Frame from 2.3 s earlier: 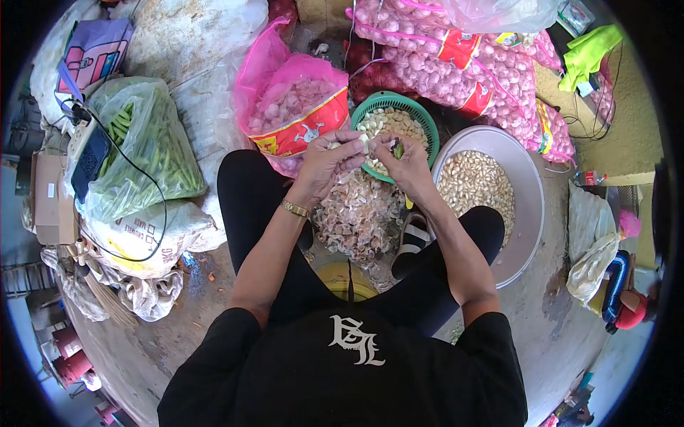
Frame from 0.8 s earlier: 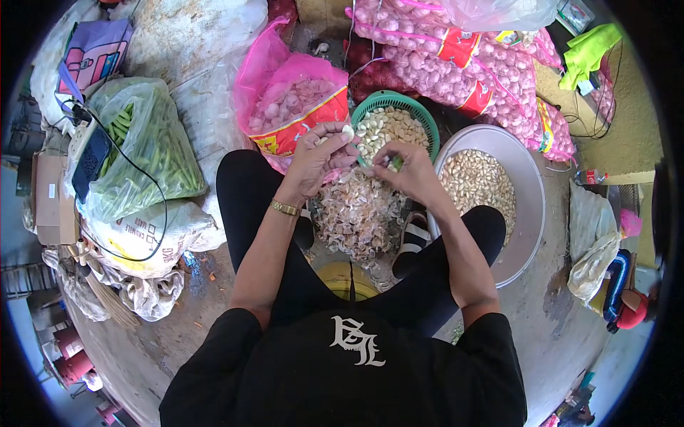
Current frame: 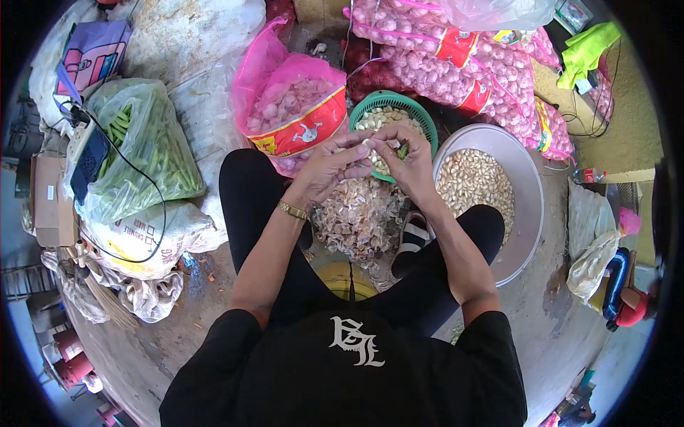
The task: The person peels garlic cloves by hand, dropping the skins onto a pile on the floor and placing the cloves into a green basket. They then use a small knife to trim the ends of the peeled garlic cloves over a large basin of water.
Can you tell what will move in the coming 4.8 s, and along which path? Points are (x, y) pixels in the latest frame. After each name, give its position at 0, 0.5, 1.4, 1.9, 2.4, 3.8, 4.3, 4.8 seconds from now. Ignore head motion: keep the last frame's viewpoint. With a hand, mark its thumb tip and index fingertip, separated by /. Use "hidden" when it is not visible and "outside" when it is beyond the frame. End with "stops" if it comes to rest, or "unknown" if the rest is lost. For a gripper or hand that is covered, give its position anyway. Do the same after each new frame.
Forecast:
small yellow-handled knife: (404, 157) (417, 178) (437, 186) (416, 162) (399, 174) (405, 186) (397, 165) (406, 180)
garlic clove: (367, 145) (374, 131) hidden hidden hidden hidden hidden hidden
garlic clove: hidden hidden (385, 142) (383, 131) (361, 132) (371, 143) (370, 134) (373, 139)
left hand: (363, 144)/(370, 138) (366, 128)/(373, 120) (383, 116)/(400, 121) (374, 127)/(387, 121) (356, 132)/(364, 127) (361, 138)/(367, 142) (357, 131)/(367, 130) (364, 133)/(372, 135)
right hand: (374, 143)/(377, 139) (392, 173)/(397, 167) (411, 175)/(416, 165) (389, 137)/(389, 135) (384, 138)/(382, 134) (379, 140)/(379, 159) (392, 132)/(386, 142) (385, 134)/(383, 153)

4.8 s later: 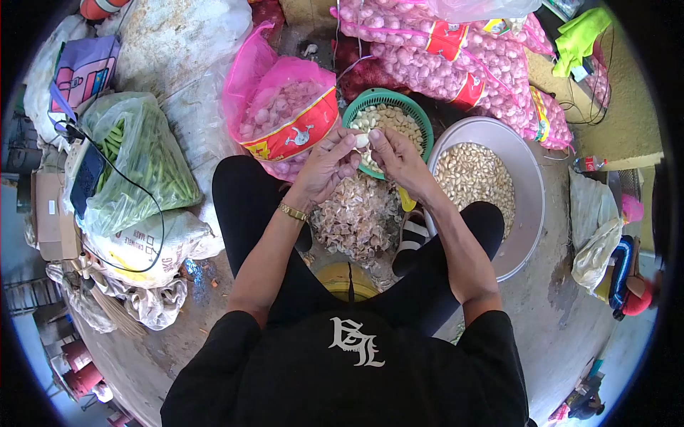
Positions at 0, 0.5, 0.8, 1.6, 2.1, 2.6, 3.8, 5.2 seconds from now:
small yellow-handled knife: (397, 179) (399, 187) (400, 184) (401, 177) (398, 158) (391, 163) hidden (404, 173)
garlic clove: (361, 140) (361, 143) (360, 142) (344, 128) (353, 135) (355, 134) (362, 136) (345, 126)
left hand: (351, 134)/(360, 136) (349, 135)/(360, 139) (351, 140)/(361, 141) (334, 126)/(350, 129) (347, 139)/(354, 136) (354, 143)/(352, 135) (345, 128)/(363, 139) (334, 126)/(344, 118)
right hand: (373, 134)/(373, 153) (371, 136)/(371, 163) (365, 143)/(373, 154) (358, 194)/(367, 172) (371, 144)/(375, 135) (363, 144)/(361, 138) (371, 138)/(375, 132) (366, 178)/(373, 165)

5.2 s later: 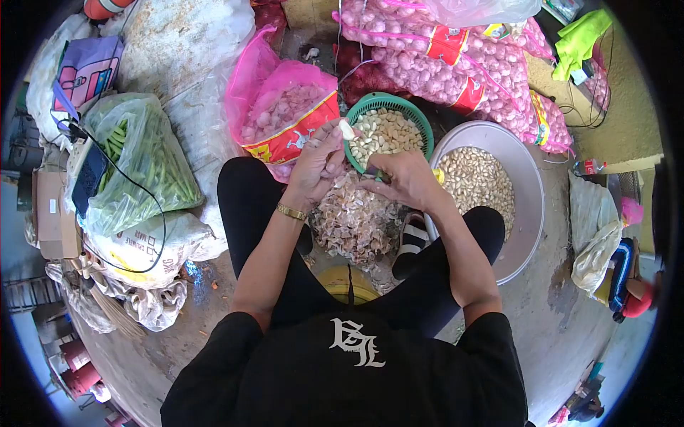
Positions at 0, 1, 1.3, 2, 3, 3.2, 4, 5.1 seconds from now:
small yellow-handled knife: (404, 176) (385, 155) (384, 152) (374, 140) (413, 163) (401, 157) (414, 149) (407, 170)
garlic clove: (346, 130) (357, 137) (359, 138) (349, 135) (363, 144) (365, 143) (343, 133) (369, 143)
left hand: (336, 130)/(345, 122) (352, 139)/(355, 132) (351, 139)/(355, 131) (339, 134)/(352, 129) (357, 142)/(366, 137) (361, 146)/(366, 138) (335, 135)/(345, 130) (368, 149)/(367, 136)
right hand: (367, 181)/(373, 168) (366, 157)/(369, 147) (365, 154)/(369, 148) (354, 143)/(364, 135) (381, 151)/(386, 146) (372, 147)/(377, 138) (387, 132)/(390, 131) (385, 159)/(383, 155)

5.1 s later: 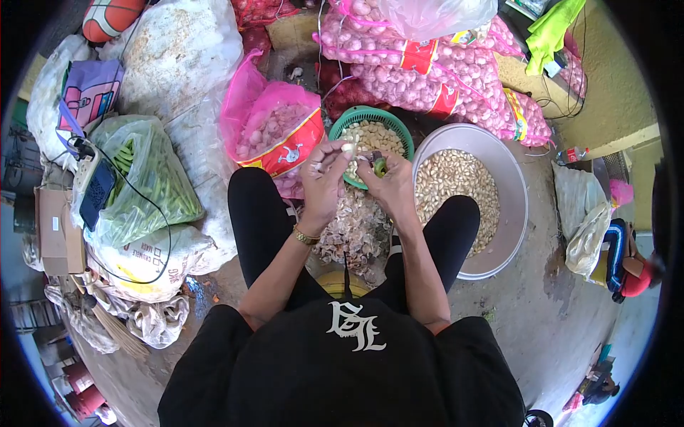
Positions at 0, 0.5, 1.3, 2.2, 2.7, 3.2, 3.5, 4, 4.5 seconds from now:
small yellow-handled knife: (382, 171) (383, 174) (376, 190) (374, 202) (371, 206) (362, 205) (353, 201) (373, 215) (363, 215)
garlic clove: (347, 151) (348, 150) (322, 159) (342, 144) hidden hidden hidden hidden hidden
left hand: (346, 155)/(345, 144) (341, 151)/(344, 144) (315, 160)/(328, 149) (332, 141)/(349, 141) (332, 126)/(350, 133) (312, 143)/(332, 141) (321, 161)/(339, 156) (327, 209)/(319, 189) (337, 199)/(342, 193)
right hand: (362, 163)/(361, 160) (362, 157)/(363, 159) (360, 188)/(365, 177) (358, 208)/(357, 195) (364, 213)/(368, 199) (352, 207)/(352, 194) (326, 197)/(330, 189) (346, 210)/(352, 199) (341, 206)/(346, 201)

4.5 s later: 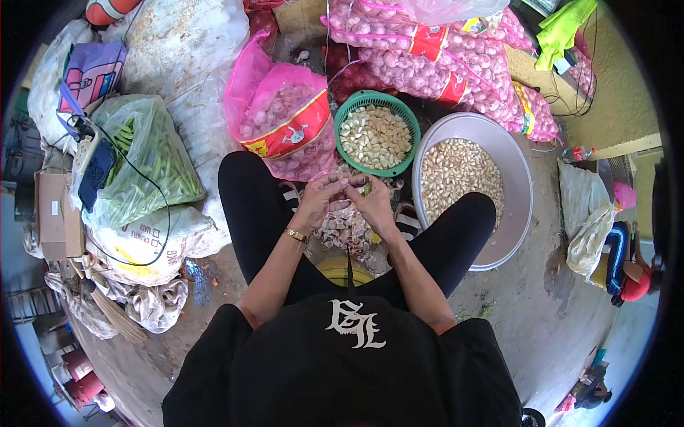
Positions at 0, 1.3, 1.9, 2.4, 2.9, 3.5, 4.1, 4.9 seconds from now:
small yellow-handled knife: (369, 197) (421, 131) (423, 203) hidden hidden (383, 194) (485, 177) (469, 190)
garlic clove: hidden hidden hidden (381, 56) (370, 49) (379, 61) (382, 65) (386, 77)
left hand: (342, 180)/(347, 175) (352, 141)/(355, 132) (379, 84)/(383, 84) (374, 51)/(378, 51) (367, 48)/(372, 50) (374, 55)/(378, 57) (376, 61)/(378, 61) (381, 70)/(384, 69)
right hand: (346, 187)/(351, 183) (442, 84)/(420, 99) (425, 171)/(421, 179) (358, 150)/(359, 144) (357, 145)/(361, 144) (385, 157)/(382, 167) (528, 157)/(519, 168) (514, 167)/(504, 180)

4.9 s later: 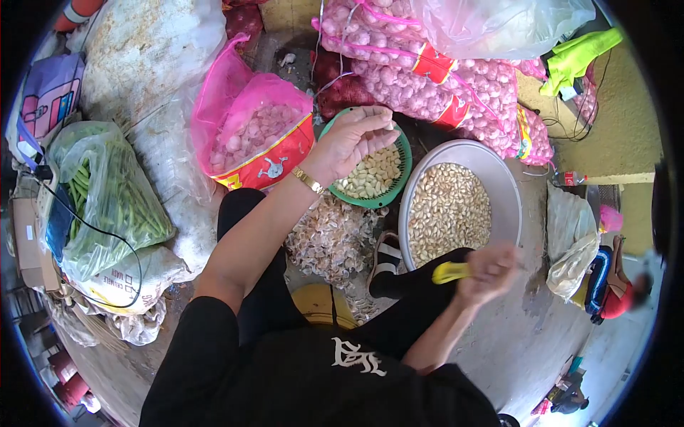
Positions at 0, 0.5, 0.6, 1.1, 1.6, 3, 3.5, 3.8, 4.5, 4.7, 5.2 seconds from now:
small yellow-handled knife: (465, 270) (411, 206) (405, 216) hidden hidden (398, 241) (391, 223) (383, 222) (367, 244) (363, 244) (382, 224)
garlic clove: (389, 123) (395, 153) (390, 162) (375, 194) (370, 188) (347, 183) (356, 194) (351, 188) (330, 176) (331, 175) (344, 198)
left hand: (384, 115)/(387, 111) (382, 150)/(388, 140) (374, 163)/(381, 154) (362, 185)/(367, 181) (354, 179)/(358, 178) (331, 179)/(347, 170) (343, 191)/(358, 182) (337, 182)/(353, 172) (312, 165)/(327, 164) (312, 164)/(326, 166) (334, 182)/(344, 182)
right hand: (518, 252)/(504, 265) (414, 166)/(402, 168) (402, 176)/(392, 176) (381, 200)/(389, 200) (372, 199)/(379, 196) (355, 237)/(358, 225) (361, 209)/(367, 203) (366, 218)/(363, 207) (342, 250)/(342, 239) (339, 250)/(339, 237) (358, 217)/(358, 202)

